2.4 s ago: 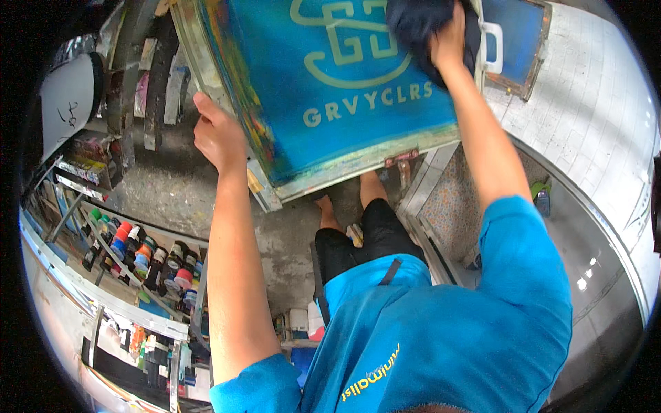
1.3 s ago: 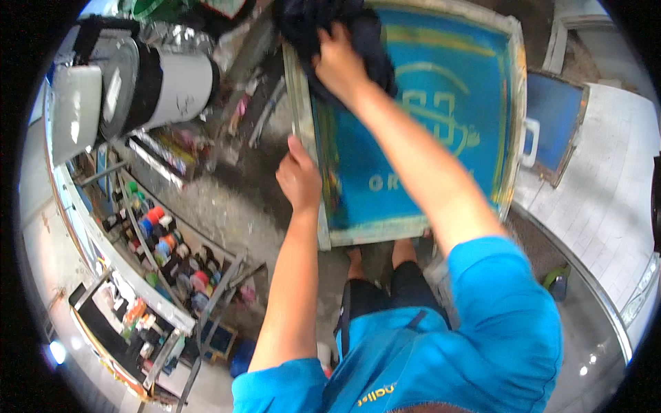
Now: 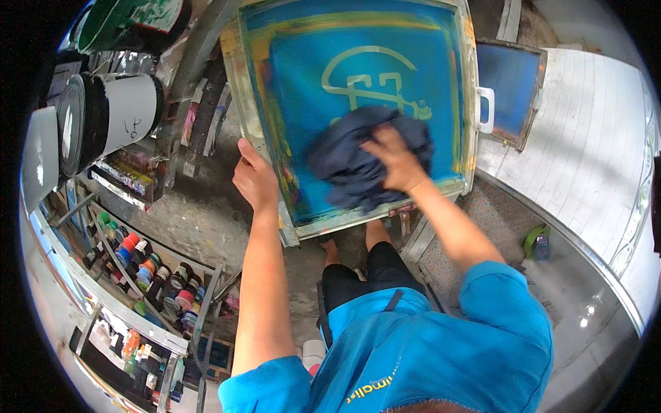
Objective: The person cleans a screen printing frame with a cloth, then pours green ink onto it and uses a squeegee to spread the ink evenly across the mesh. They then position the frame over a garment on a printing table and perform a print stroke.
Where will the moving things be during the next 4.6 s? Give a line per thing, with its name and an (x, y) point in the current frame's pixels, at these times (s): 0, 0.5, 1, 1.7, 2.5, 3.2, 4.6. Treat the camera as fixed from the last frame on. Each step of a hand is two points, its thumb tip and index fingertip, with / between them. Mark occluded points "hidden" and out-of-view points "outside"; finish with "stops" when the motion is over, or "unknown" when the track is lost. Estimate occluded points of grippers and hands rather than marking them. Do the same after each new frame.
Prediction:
dark navy cloth: (367, 157) (297, 133) (401, 145) (428, 102) (431, 80) (273, 352) (260, 319)
wooden-handled squeegee: hidden hidden hidden hidden hidden (238, 393) (227, 324)
left hand: (243, 138)/(261, 161) (244, 140)/(253, 151) (241, 137)/(258, 157) (243, 139)/(259, 159) (243, 133)/(261, 144) (267, 346)/(258, 333) (227, 290)/(228, 280)
right hand: (371, 167)/(359, 136) (311, 149)/(309, 113) (387, 152)/(414, 117) (430, 96)/(440, 80) (430, 92)/(439, 83) (284, 377)/(245, 348) (239, 327)/(249, 315)

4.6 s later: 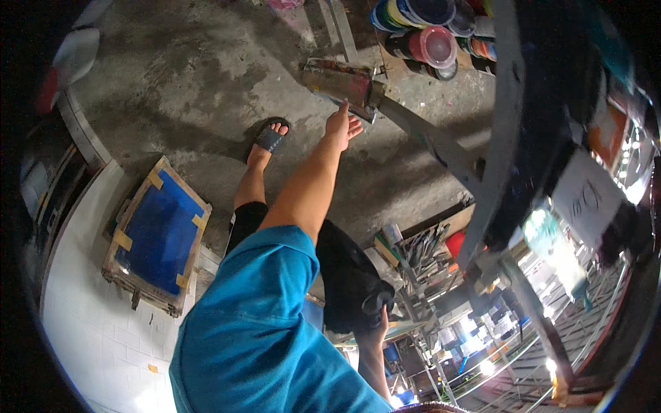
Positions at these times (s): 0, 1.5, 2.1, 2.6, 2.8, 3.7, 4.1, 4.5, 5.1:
dark navy cloth: (356, 294) (368, 397) (395, 390) (414, 385) (401, 393) (411, 356) (411, 374) (385, 401) (379, 411)
wooden-handled squeegee: (339, 95) (390, 408) outside outside outside outside outside (409, 407) outside
left hand: (344, 104)/(348, 113) (357, 349)/(359, 336) (374, 395)/(366, 385) (383, 391)/(371, 382) (397, 391)/(395, 379) outside/(364, 407) (370, 409)/(363, 401) (423, 381)/(412, 376) (397, 379)/(393, 370)
right hand: (386, 305)/(372, 293) (342, 402)/(369, 394) (386, 387)/(405, 395) (400, 388)/(413, 385) (365, 394)/(389, 399) (425, 363)/(431, 355) (422, 379)/(427, 372) (386, 402)/(393, 393) outside/(395, 409)

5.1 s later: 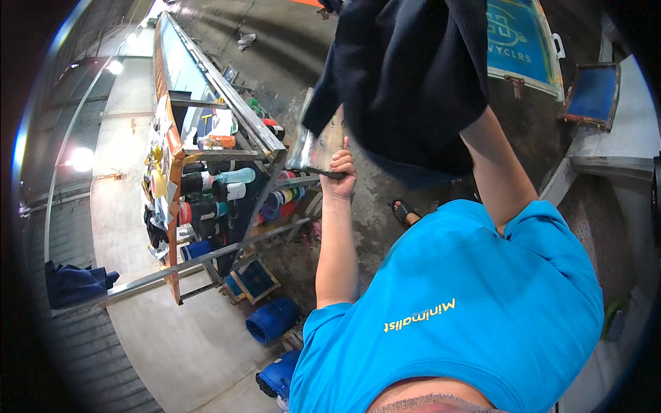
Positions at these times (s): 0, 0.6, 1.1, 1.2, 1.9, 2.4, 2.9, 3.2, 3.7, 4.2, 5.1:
dark navy cloth: (408, 83) (357, 161) (338, 129) (347, 131) (379, 94) (377, 138) (350, 71) (344, 62) (345, 61) (357, 144) (363, 112)
wooden-handled squeegee: (320, 139) (344, 108) (331, 132) (332, 145) (324, 153) (273, 133) (350, 152) (338, 152) (331, 150) (270, 128) hidden
left hand: (325, 146)/(341, 135) (338, 145)/(360, 133) (329, 175)/(352, 174) (330, 182)/(360, 172) (308, 182)/(358, 172) (284, 144)/(277, 139) (345, 157)/(331, 144) (338, 171)/(323, 159) (331, 170)/(306, 154) (269, 141)/(266, 133) (329, 123)/(346, 119)
right hand: (433, 27)/(415, 20) (348, 156)/(341, 126) (347, 138)/(344, 116) (345, 114)/(349, 95) (370, 85)/(363, 78) (382, 127)/(380, 115) (335, 66)/(332, 45) (342, 40)/(324, 42) (328, 60)/(315, 49) (338, 122)/(320, 95) (367, 141)/(351, 108)

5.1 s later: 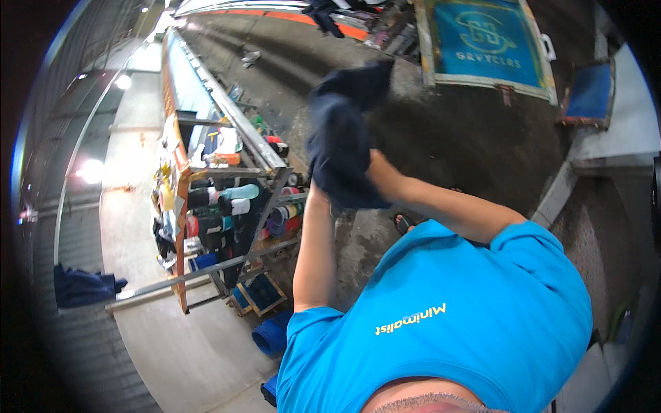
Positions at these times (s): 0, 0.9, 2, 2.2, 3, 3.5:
dark navy cloth: (344, 134) (382, 113) (439, 118) (412, 109) (140, 213) (86, 301)
wooden-handled squeegee: hidden (334, 191) (359, 299) (345, 290) hidden hidden
left hand: (319, 144)/(336, 139) (333, 195)/(375, 185) (357, 295)/(361, 294) (344, 289)/(348, 288) (312, 280)/(316, 276) (309, 282)/(314, 276)
right hand: (348, 161)/(334, 131) (369, 115)/(368, 100) (432, 96)/(424, 101) (418, 68)/(409, 72) (100, 177)/(96, 173) (95, 292)/(92, 295)

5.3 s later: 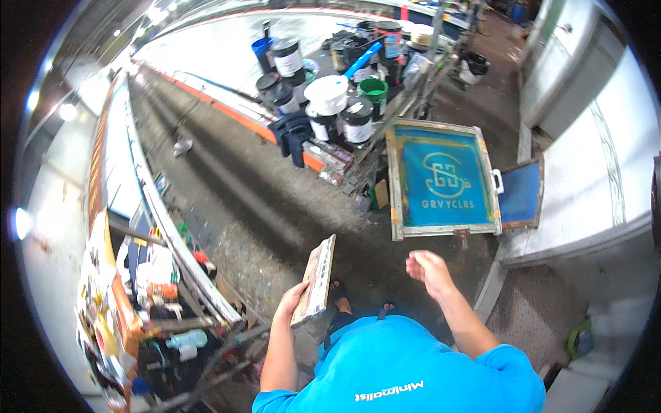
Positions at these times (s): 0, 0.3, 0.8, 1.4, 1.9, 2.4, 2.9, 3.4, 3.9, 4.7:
wooden-handled squeegee: (315, 281) (362, 232) (490, 237) (550, 202) (550, 229) (550, 215) (546, 206) (549, 214) (554, 227) (555, 238)
green ink tub: (373, 96) (373, 96) (373, 96) (373, 96) (371, 96) (412, 90) (476, 148) (475, 180) (483, 190) (494, 197)
left hand: (306, 281)/(319, 285) (359, 232)/(366, 241) (480, 233)/(480, 261) (392, 128)/(365, 126) (380, 111)/(348, 114) (416, 116)/(392, 104) (458, 187)/(441, 152) (444, 213)/(440, 177) (448, 213)/(454, 183) (458, 214)/(467, 188)
right hand: (420, 252)/(413, 256) (416, 286)/(422, 280) (472, 243)/(480, 240) (545, 214)/(545, 213) (547, 239)/(546, 242) (545, 228)/(546, 229) (545, 219)/(544, 220) (544, 228)/(544, 228) (547, 238)/(547, 239) (546, 248)/(545, 248)

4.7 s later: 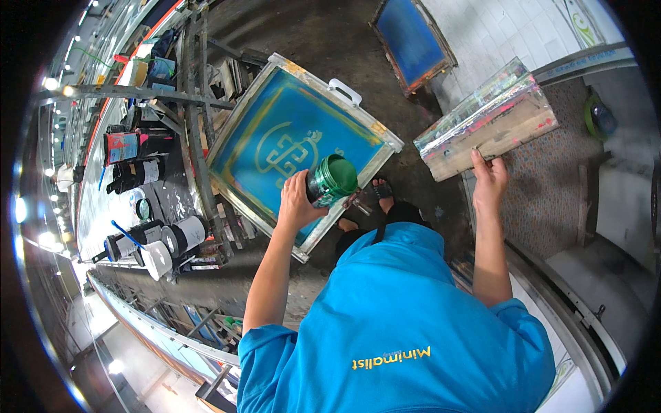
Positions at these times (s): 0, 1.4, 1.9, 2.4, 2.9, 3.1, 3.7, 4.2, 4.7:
wooden-handled squeegee: (486, 121) (475, 113) (467, 105) (470, 111) (475, 116) (474, 113) (467, 100) (470, 102) (483, 110)
green ink tub: (332, 181) (305, 225) (291, 253) (312, 209) (321, 184) (310, 208) (291, 268) (301, 256) (322, 202)
left hand: (325, 208)/(307, 170) (301, 251)/(280, 217) (294, 274)/(268, 247) (309, 236)/(288, 199) (313, 212)/(295, 171) (305, 234)/(285, 197) (298, 285)/(269, 263) (306, 273)/(278, 245) (321, 227)/(296, 192)
right hand: (477, 152)/(479, 144) (467, 146)/(469, 135) (464, 142)/(466, 128) (465, 144)/(468, 134) (467, 148)/(470, 138) (466, 146)/(469, 135) (464, 141)/(465, 126) (466, 152)/(467, 136) (465, 152)/(468, 137)

